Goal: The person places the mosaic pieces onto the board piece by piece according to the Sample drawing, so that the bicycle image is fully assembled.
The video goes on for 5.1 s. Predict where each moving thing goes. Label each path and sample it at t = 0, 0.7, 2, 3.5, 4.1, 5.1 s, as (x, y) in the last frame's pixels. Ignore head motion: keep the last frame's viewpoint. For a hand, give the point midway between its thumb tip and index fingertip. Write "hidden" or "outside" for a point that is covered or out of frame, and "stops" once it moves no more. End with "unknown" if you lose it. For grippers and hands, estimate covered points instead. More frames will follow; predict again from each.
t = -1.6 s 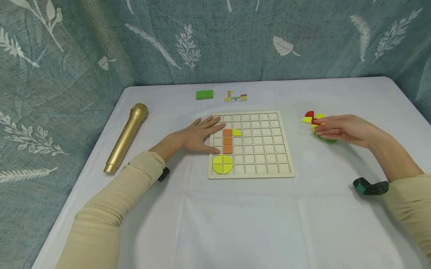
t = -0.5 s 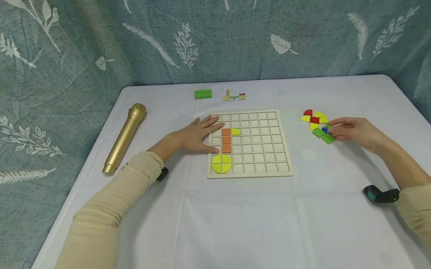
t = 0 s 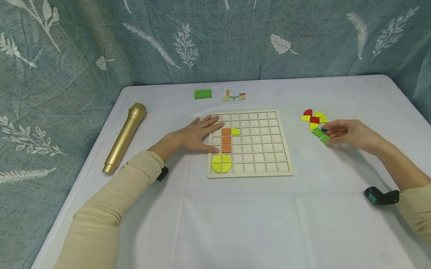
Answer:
green square tile: (325, 138) (328, 139) (282, 141) (238, 156) stops
right hand: (312, 134) (313, 136) (272, 138) (228, 153) (226, 152) (268, 125)

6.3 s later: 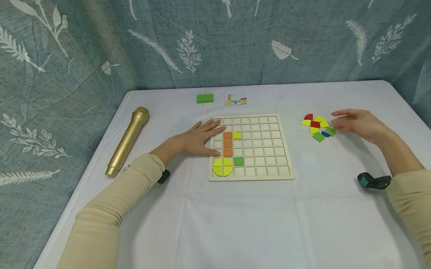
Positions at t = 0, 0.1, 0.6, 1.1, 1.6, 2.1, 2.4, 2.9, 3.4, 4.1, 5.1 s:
green square tile: (330, 132) (330, 132) (328, 131) (328, 134) (328, 134) (333, 132) (334, 126) (312, 130) (283, 143) (254, 158) (249, 161)
right hand: (319, 118) (319, 120) (315, 126) (313, 130) (312, 131) (316, 130) (317, 127) (299, 129) (271, 141) (244, 156) (239, 154)

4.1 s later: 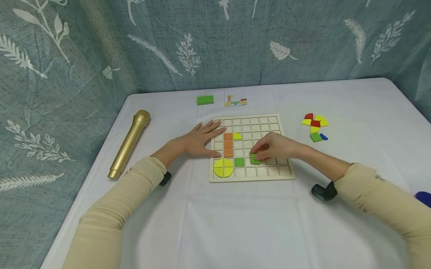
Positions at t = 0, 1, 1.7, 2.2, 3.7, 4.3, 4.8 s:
right hand: (244, 157) (239, 155) (262, 143) (289, 128) (297, 140) (297, 142) (299, 142)

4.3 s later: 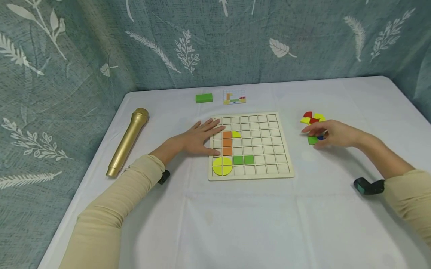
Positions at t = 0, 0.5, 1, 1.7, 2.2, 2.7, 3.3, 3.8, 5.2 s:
green square tile: (312, 140) (313, 141) (315, 142) (296, 144) (273, 152) (261, 157) stops
right hand: (296, 140) (298, 140) (298, 145) (283, 143) (262, 149) (251, 154) (249, 153) (250, 150) (306, 124)

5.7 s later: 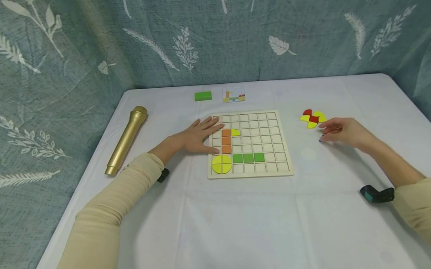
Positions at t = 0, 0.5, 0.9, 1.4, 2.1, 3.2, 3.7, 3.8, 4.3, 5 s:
blue semicircle tile: (322, 140) (324, 136) (327, 135) (315, 133) (280, 152) (276, 151) (276, 149) (276, 148) (273, 155) (255, 168)
right hand: (307, 132) (306, 134) (307, 134) (297, 136) (275, 145) (265, 151) (263, 150) (263, 150) (264, 151) (248, 166)

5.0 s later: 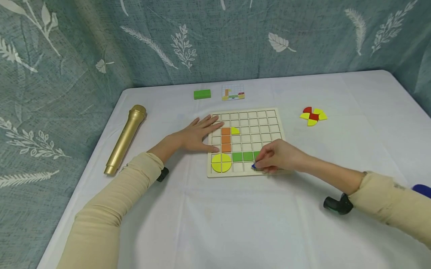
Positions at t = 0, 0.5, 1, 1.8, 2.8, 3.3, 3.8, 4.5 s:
yellow quarter-circle tile: (312, 123) (312, 123) (312, 123) (312, 123) (312, 123) (307, 120) (303, 118) (301, 117)
right hand: (247, 165) (241, 164) (238, 159) (257, 145) (300, 118) (301, 112) (291, 116) (287, 118)

